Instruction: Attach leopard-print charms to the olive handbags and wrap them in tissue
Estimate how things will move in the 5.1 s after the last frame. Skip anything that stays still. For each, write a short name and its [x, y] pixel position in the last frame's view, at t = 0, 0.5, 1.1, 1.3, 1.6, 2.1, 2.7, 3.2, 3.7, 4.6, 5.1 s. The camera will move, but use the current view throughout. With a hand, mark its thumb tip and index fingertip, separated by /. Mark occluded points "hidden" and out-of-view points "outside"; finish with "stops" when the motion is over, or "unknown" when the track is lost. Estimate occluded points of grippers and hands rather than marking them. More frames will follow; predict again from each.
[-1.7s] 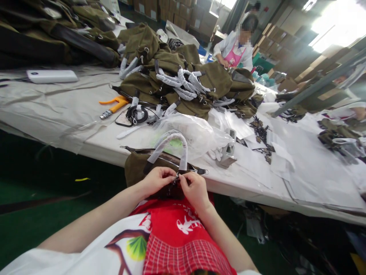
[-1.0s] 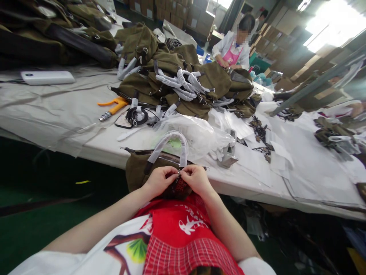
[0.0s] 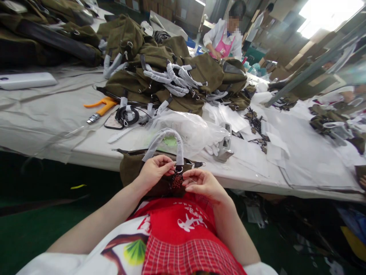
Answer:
olive handbag with wrapped handles: [153, 172] [154, 172] [154, 171] [153, 171] [154, 171] [153, 171] [158, 171] [158, 172] [159, 173] [157, 180] [145, 184]
leopard-print charm: [177, 183] [179, 187] [179, 190] [178, 190] [178, 190] [179, 186] [180, 182] [178, 183] [179, 183] [166, 160] [169, 154]
white tissue sheet: hidden hidden hidden hidden hidden hidden hidden hidden hidden [205, 193] [171, 187]
left hand: [178, 163]/[173, 164] [183, 178]/[181, 181] [183, 183]/[181, 188] [182, 184]/[180, 189] [182, 184]/[179, 189] [180, 185]/[179, 190] [175, 170]/[173, 167] [177, 181]/[173, 174] [180, 174]/[177, 177] [171, 156]/[167, 159] [175, 149]/[172, 148]
right hand: [187, 193]/[184, 178] [185, 181]/[181, 184] [182, 189]/[177, 192] [181, 189]/[177, 194] [180, 189]/[176, 194] [179, 188]/[179, 196] [207, 194]/[208, 169] unknown

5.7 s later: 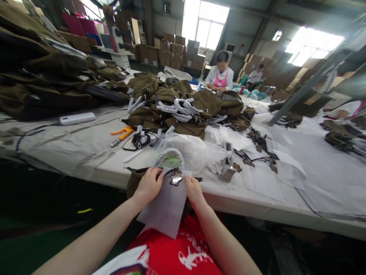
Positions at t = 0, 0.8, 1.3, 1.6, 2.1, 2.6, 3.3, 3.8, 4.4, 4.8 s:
olive handbag with wrapped handles: [160, 187] [159, 191] [157, 191] [153, 190] stops
leopard-print charm: [176, 176] [173, 185] [173, 187] [171, 182] [170, 185] [166, 180] hidden hidden hidden hidden
white tissue sheet: [166, 202] [164, 209] [165, 209] [163, 213] [166, 213] [153, 208] [157, 209] [158, 209] [156, 213] [159, 205]
left hand: [164, 174]/[164, 174] [176, 180]/[174, 178] [177, 183]/[177, 180] [175, 183]/[176, 179] [175, 187]/[175, 180] [169, 182]/[174, 180] [175, 177]/[177, 173] [176, 182]/[180, 174] [173, 180]/[172, 180] [178, 183]/[179, 186]
right hand: [185, 175]/[179, 179] [178, 184]/[175, 181] [180, 181]/[183, 186] [179, 179]/[179, 182] [175, 180]/[179, 184] [171, 177]/[173, 185] [173, 180]/[176, 189] [175, 184]/[177, 189] [178, 178]/[176, 185] [188, 175]/[189, 179]

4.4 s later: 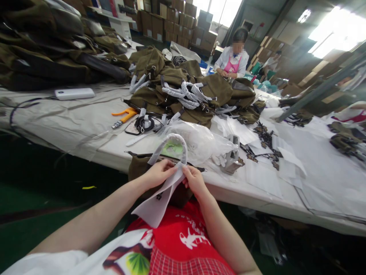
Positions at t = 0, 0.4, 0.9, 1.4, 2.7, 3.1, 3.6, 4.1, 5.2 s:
white tissue sheet: [160, 199] [163, 191] [167, 191] [167, 190] [165, 189] [167, 190] [167, 193] [163, 189] [174, 176]
left hand: [179, 169]/[177, 169] [184, 172]/[183, 175] [184, 170]/[183, 172] [185, 171]/[183, 173] [182, 171]/[181, 173] [183, 173]/[184, 174] [183, 175]/[183, 176] [181, 170]/[183, 174] [164, 185]/[174, 170]
right hand: [183, 167]/[180, 173] [194, 165]/[193, 169] [239, 158]/[236, 161] [234, 171]/[233, 175] [192, 168]/[192, 173] [187, 164]/[185, 172] [180, 170]/[184, 177] [180, 173]/[180, 178] [175, 171]/[175, 182]

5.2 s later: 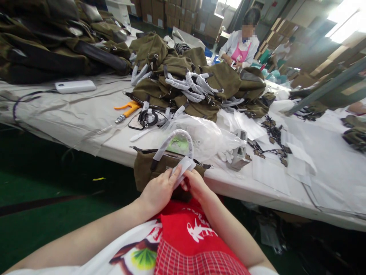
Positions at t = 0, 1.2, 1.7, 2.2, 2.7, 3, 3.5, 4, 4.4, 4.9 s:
white tissue sheet: [180, 173] [175, 182] [176, 181] [177, 182] [175, 179] [174, 181] [177, 175] [178, 174] [180, 177] [181, 178]
left hand: [171, 181]/[179, 166] [186, 176]/[182, 177] [187, 176]/[183, 176] [185, 178]/[184, 176] [182, 176]/[183, 174] [181, 179]/[180, 178] [171, 186]/[175, 171] [174, 193]/[182, 186] [179, 187]/[177, 188] [180, 187]/[178, 188]
right hand: [181, 168]/[181, 179] [247, 155]/[243, 158] [244, 166]/[243, 171] [185, 173]/[188, 180] [183, 178]/[183, 179] [177, 170]/[181, 182] [182, 168]/[182, 177] [179, 174]/[177, 183] [183, 173]/[183, 182] [246, 155]/[243, 158]

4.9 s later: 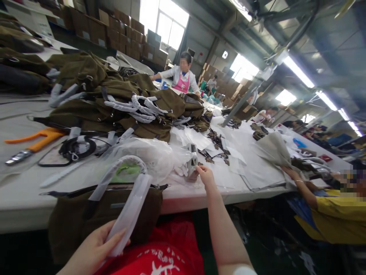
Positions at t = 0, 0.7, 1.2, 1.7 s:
right hand: [197, 166]/[196, 169] [196, 176]/[196, 179] [177, 189]/[177, 193] [128, 225]/[135, 234]

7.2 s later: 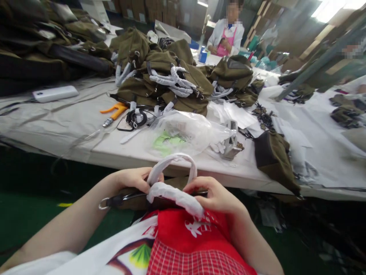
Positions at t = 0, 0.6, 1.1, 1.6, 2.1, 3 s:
olive handbag with wrapped handles: [160, 199] [178, 192] [184, 184] [181, 189] [180, 184] [166, 191]
right hand: [191, 200]/[184, 196] [187, 214]/[176, 192] unknown

